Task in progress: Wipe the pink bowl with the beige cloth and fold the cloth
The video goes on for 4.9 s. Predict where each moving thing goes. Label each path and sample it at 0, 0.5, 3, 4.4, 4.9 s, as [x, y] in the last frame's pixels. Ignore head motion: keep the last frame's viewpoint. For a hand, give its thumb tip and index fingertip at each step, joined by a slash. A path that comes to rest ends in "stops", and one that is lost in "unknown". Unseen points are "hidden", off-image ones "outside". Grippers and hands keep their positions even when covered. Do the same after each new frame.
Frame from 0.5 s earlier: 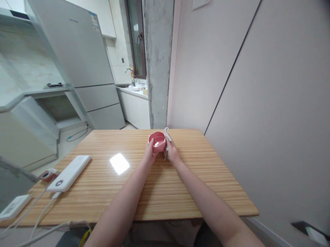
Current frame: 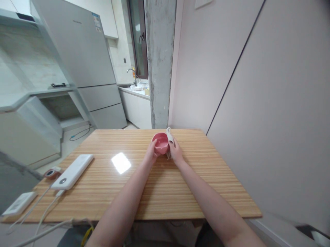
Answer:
pink bowl: [161, 144] [160, 144] [162, 142] [160, 142] [194, 136]
beige cloth: [170, 140] [170, 140] [167, 155] [156, 162] [155, 154]
left hand: [158, 139]/[161, 137] [154, 136]/[160, 136] [157, 139]/[158, 139] [150, 136]/[157, 137] [171, 161]/[167, 159]
right hand: [169, 140]/[169, 134] [169, 141]/[166, 136] [170, 140]/[166, 139] [158, 151]/[161, 142] [188, 140]/[193, 138]

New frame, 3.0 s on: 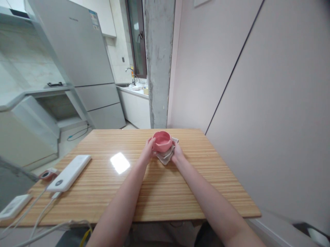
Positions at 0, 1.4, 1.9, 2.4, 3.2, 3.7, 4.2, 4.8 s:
pink bowl: [162, 142] [159, 141] [194, 135] stops
beige cloth: [166, 155] [156, 162] [154, 154] [154, 154] [151, 154] [159, 148] [157, 147] [158, 149]
left hand: [157, 138]/[157, 138] [149, 136]/[156, 137] [170, 161]/[167, 159] [169, 157]/[164, 157] [144, 136]/[147, 137] [136, 143]/[134, 145] [138, 147]/[135, 145] [138, 148]/[135, 146]
right hand: [170, 139]/[165, 138] [158, 151]/[161, 142] [187, 140]/[192, 137] [184, 140]/[189, 134] [165, 161]/[169, 159] [176, 147]/[178, 142] [177, 146]/[179, 140] [178, 151]/[178, 150]

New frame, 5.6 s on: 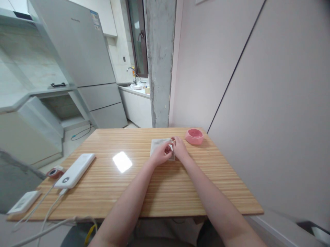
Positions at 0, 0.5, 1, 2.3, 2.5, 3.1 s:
beige cloth: [161, 148] [163, 149] [163, 151] [213, 165] stops
left hand: [171, 152]/[173, 147] [156, 146]/[156, 145] [154, 146]/[154, 144] [164, 149]/[164, 152] [162, 148]/[165, 149] [162, 149]/[165, 149]
right hand: [173, 143]/[169, 140] [170, 149]/[170, 144] [172, 148]/[170, 148] [164, 147]/[162, 143] [157, 143]/[155, 145] [158, 144]/[158, 148]

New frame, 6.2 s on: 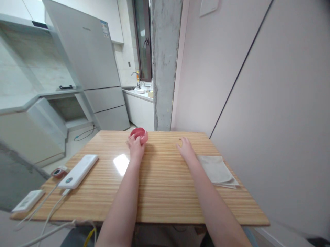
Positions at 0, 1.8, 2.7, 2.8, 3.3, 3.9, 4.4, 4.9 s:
pink bowl: [139, 135] [119, 144] [119, 144] [119, 144] [119, 144] [118, 143] [164, 145] [165, 147]
beige cloth: [218, 171] [112, 172] [106, 173] stops
left hand: [144, 143]/[143, 140] [104, 165]/[105, 153] [171, 148]/[174, 147] unknown
right hand: [177, 144]/[178, 139] [170, 144]/[170, 145] [166, 145]/[165, 146] [166, 146]/[164, 146] [166, 144]/[164, 146] [166, 142]/[164, 149] [173, 141]/[172, 138] [170, 148]/[168, 140]

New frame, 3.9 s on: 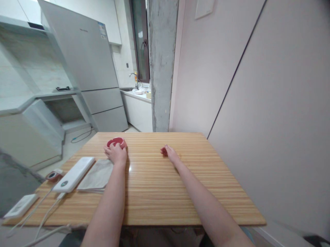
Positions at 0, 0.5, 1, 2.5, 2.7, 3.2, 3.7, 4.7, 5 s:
pink bowl: [115, 145] [162, 146] [163, 148] hidden [164, 150] [160, 150] [155, 145] stops
beige cloth: [98, 176] [98, 176] [98, 176] [161, 156] [184, 135] [165, 148] [161, 149] [166, 146] [161, 149]
left hand: [125, 146]/[122, 145] [164, 152]/[162, 151] [168, 157]/[166, 155] [155, 140]/[155, 134] [156, 143]/[155, 141] [158, 146]/[160, 148] [154, 143]/[150, 139] unknown
right hand: [164, 142]/[162, 150] [171, 141]/[170, 139] [168, 148]/[166, 141] [162, 149]/[160, 147] [177, 140]/[176, 135] [160, 158]/[161, 154] [157, 156]/[153, 152] [163, 152]/[159, 150] [160, 154]/[156, 151]

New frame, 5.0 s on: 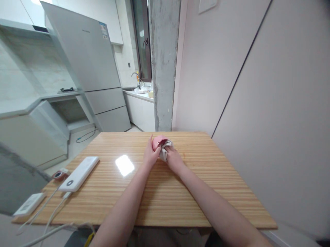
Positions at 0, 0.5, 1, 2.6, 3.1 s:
beige cloth: [165, 149] [166, 150] [165, 149] [166, 148] [184, 138]
left hand: [161, 145]/[152, 135] [161, 145]/[150, 136] [159, 144]/[151, 135] [160, 143]/[156, 138] [159, 146]/[158, 143]
right hand: [164, 153]/[159, 150] [165, 155]/[160, 153] [163, 155]/[159, 153] [165, 152]/[162, 152] [177, 145]/[176, 137]

